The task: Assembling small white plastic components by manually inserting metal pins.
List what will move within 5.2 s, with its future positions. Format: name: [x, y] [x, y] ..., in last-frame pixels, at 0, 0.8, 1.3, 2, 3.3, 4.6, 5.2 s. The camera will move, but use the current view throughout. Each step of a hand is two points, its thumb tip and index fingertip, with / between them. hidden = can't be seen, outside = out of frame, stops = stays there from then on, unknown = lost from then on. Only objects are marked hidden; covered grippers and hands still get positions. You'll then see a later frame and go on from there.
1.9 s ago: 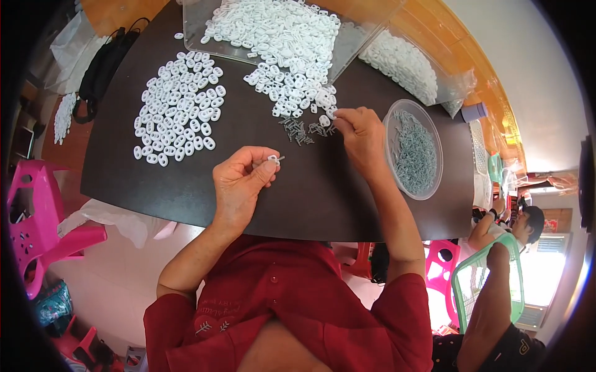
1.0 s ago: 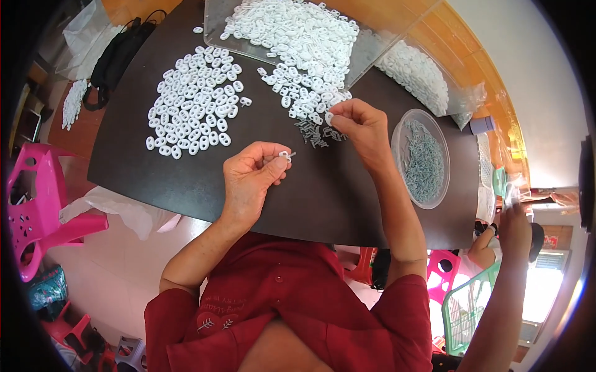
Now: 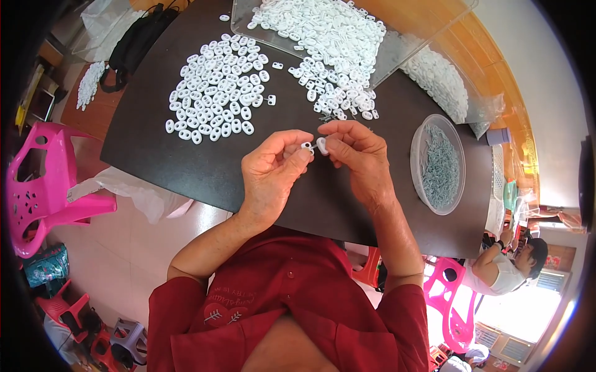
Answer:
white plastic insert: [306, 147] [308, 151] [307, 152] [306, 153] [313, 158] [318, 161] [317, 163]
white oval plastic shell: [322, 146] [320, 147] [324, 145] [317, 147] [317, 153] [322, 156] [320, 158]
right hand: [329, 142]/[322, 130] [325, 149]/[317, 141] [331, 148]/[325, 138] [325, 151]/[321, 141] [318, 166]/[319, 149] [319, 165]/[327, 146] [315, 169]/[327, 153]

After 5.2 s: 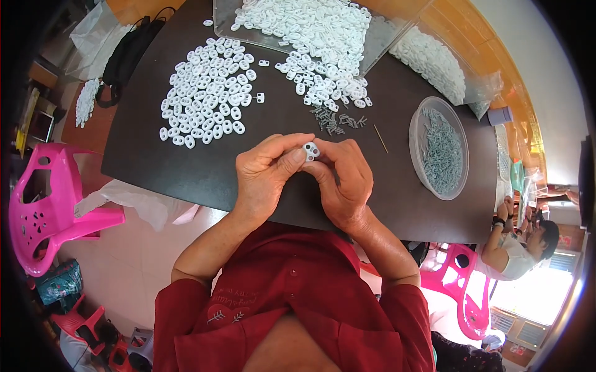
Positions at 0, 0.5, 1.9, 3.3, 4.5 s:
white plastic insert: [308, 155] [304, 160] [306, 170] hidden hidden
white oval plastic shell: [311, 151] [308, 155] [310, 167] hidden hidden
left hand: [304, 153]/[308, 138] [298, 156]/[305, 143] [300, 167]/[305, 156] [306, 159]/[308, 148] [310, 155]/[311, 146]
right hand: [307, 162]/[317, 145] [304, 163]/[314, 146] [304, 169]/[314, 156] [473, 49]/[476, 47] [367, 107]/[370, 106]

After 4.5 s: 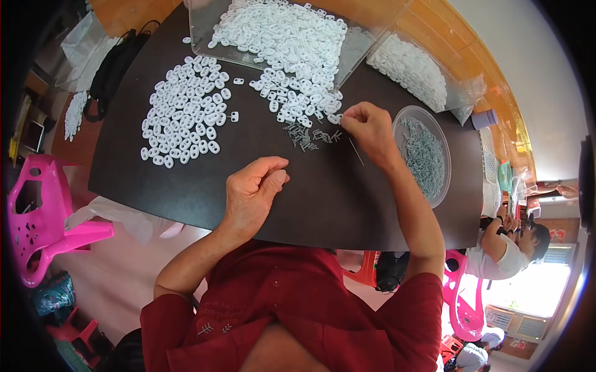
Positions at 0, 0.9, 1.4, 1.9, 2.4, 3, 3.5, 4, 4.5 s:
white plastic insert: [339, 117] [277, 167] [275, 170] [276, 170] [271, 163] [278, 169] stops
small metal pin: hidden hidden hidden hidden [315, 136] [286, 168] [284, 168] hidden hidden
left hand: [284, 172]/[285, 163] [273, 165]/[274, 164] [272, 167]/[273, 167] [272, 166]/[273, 167] [269, 162]/[273, 157] [281, 171]/[284, 164] [280, 172]/[281, 165] [278, 169]/[280, 163] [282, 173]/[272, 151]
right hand: [343, 120]/[346, 119] [328, 144]/[325, 137] [350, 135]/[349, 129] [338, 131]/[339, 129] [322, 146]/[319, 134] [293, 169]/[292, 152] [290, 170]/[289, 154] [286, 168]/[286, 155] [291, 167]/[291, 160]

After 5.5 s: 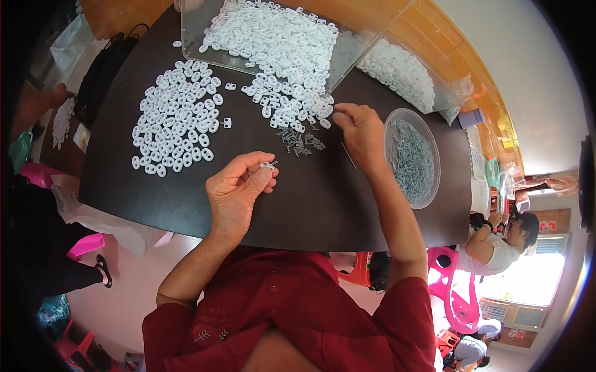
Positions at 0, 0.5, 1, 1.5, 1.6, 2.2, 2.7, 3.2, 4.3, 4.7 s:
white plastic insert: [266, 166] [276, 167] [277, 172] [274, 174] [274, 174] [271, 175] [270, 174] [271, 174] [272, 181] [269, 187]
small metal pin: [275, 163] [284, 163] [286, 170] [282, 171] [281, 171] [277, 172] hidden hidden hidden hidden
white oval plastic shell: [325, 123] [335, 124] [307, 157] [288, 164] [287, 166] [281, 166] [275, 171] [274, 170] [276, 177] [272, 182]
left hand: [269, 170]/[271, 155] [275, 170]/[278, 158] [279, 175]/[283, 162] [278, 177]/[280, 166] [276, 177]/[279, 166] [274, 178]/[276, 167] [274, 180]/[271, 159] [272, 177]/[272, 155] [268, 182]/[274, 167] [261, 187]/[269, 171]
right hand: [341, 116]/[343, 106] [337, 123]/[340, 119] [313, 153]/[308, 145] [296, 163]/[292, 153] [294, 164]/[291, 155] [289, 167]/[286, 157] [285, 173]/[281, 164] [283, 178]/[280, 163] [275, 187]/[280, 171] [268, 190]/[275, 176]

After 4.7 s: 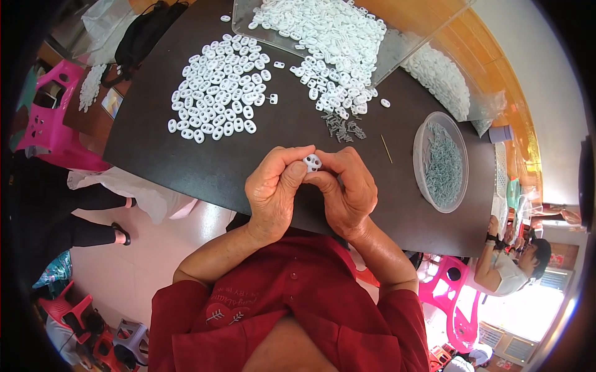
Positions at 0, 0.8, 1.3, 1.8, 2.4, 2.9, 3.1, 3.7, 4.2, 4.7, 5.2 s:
white oval plastic shell: [313, 162] [309, 166] [333, 161] hidden hidden hidden hidden hidden hidden hidden hidden
white oval plastic shell: [386, 103] [386, 103] [386, 103] [386, 103] [386, 103] [381, 109] [369, 120] stops
white plastic insert: [274, 99] [274, 99] [274, 99] [274, 99] [274, 99] [274, 99] [274, 99] [274, 99] [284, 106] [292, 114] [291, 112]
left hand: [302, 165]/[312, 151] [299, 167]/[307, 157] [311, 173]/[318, 152] [311, 160]/[314, 146] [315, 143]/[329, 135] [307, 143]/[314, 132] [297, 122]/[302, 111] [262, 96]/[265, 94] [270, 104]/[274, 101] [288, 121]/[284, 111] [285, 115]/[291, 104]
right hand: [308, 170]/[317, 156] [307, 169]/[315, 156] [343, 162]/[348, 160] [467, 80]/[469, 70] [392, 106]/[394, 99] [381, 112]/[385, 110] [375, 121]/[378, 117] [355, 131]/[357, 126] [359, 136]/[360, 131] [350, 134]/[351, 129] [339, 132]/[339, 127]

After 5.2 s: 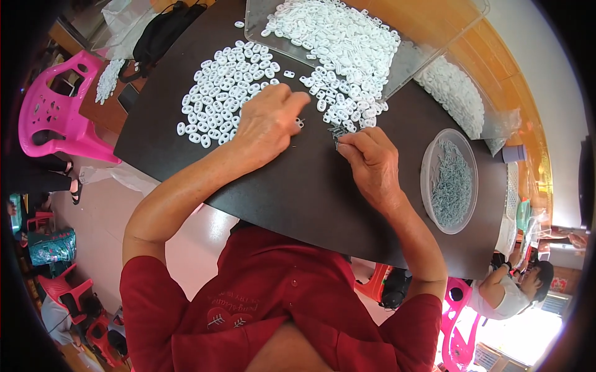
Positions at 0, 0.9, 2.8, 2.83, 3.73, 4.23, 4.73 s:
white oval plastic shell: [375, 135] [375, 135] [375, 135] [375, 135] [328, 151] [318, 152] [314, 155]
white plastic insert: [299, 123] [310, 143] [302, 157] [302, 157] [316, 164] [312, 163] [308, 162]
small metal pin: [336, 141] [318, 142] [306, 156] [306, 157] [321, 161] hidden hidden
left hand: [293, 125]/[299, 114] [305, 142]/[306, 135] [299, 151]/[300, 155] [299, 152]/[300, 156] [313, 160]/[315, 156] unknown
right hand: [345, 146]/[346, 140] [333, 144]/[332, 136] [388, 143]/[389, 136] [388, 141]/[389, 133] [338, 150]/[332, 144] [327, 152]/[323, 146] [322, 156]/[320, 149]

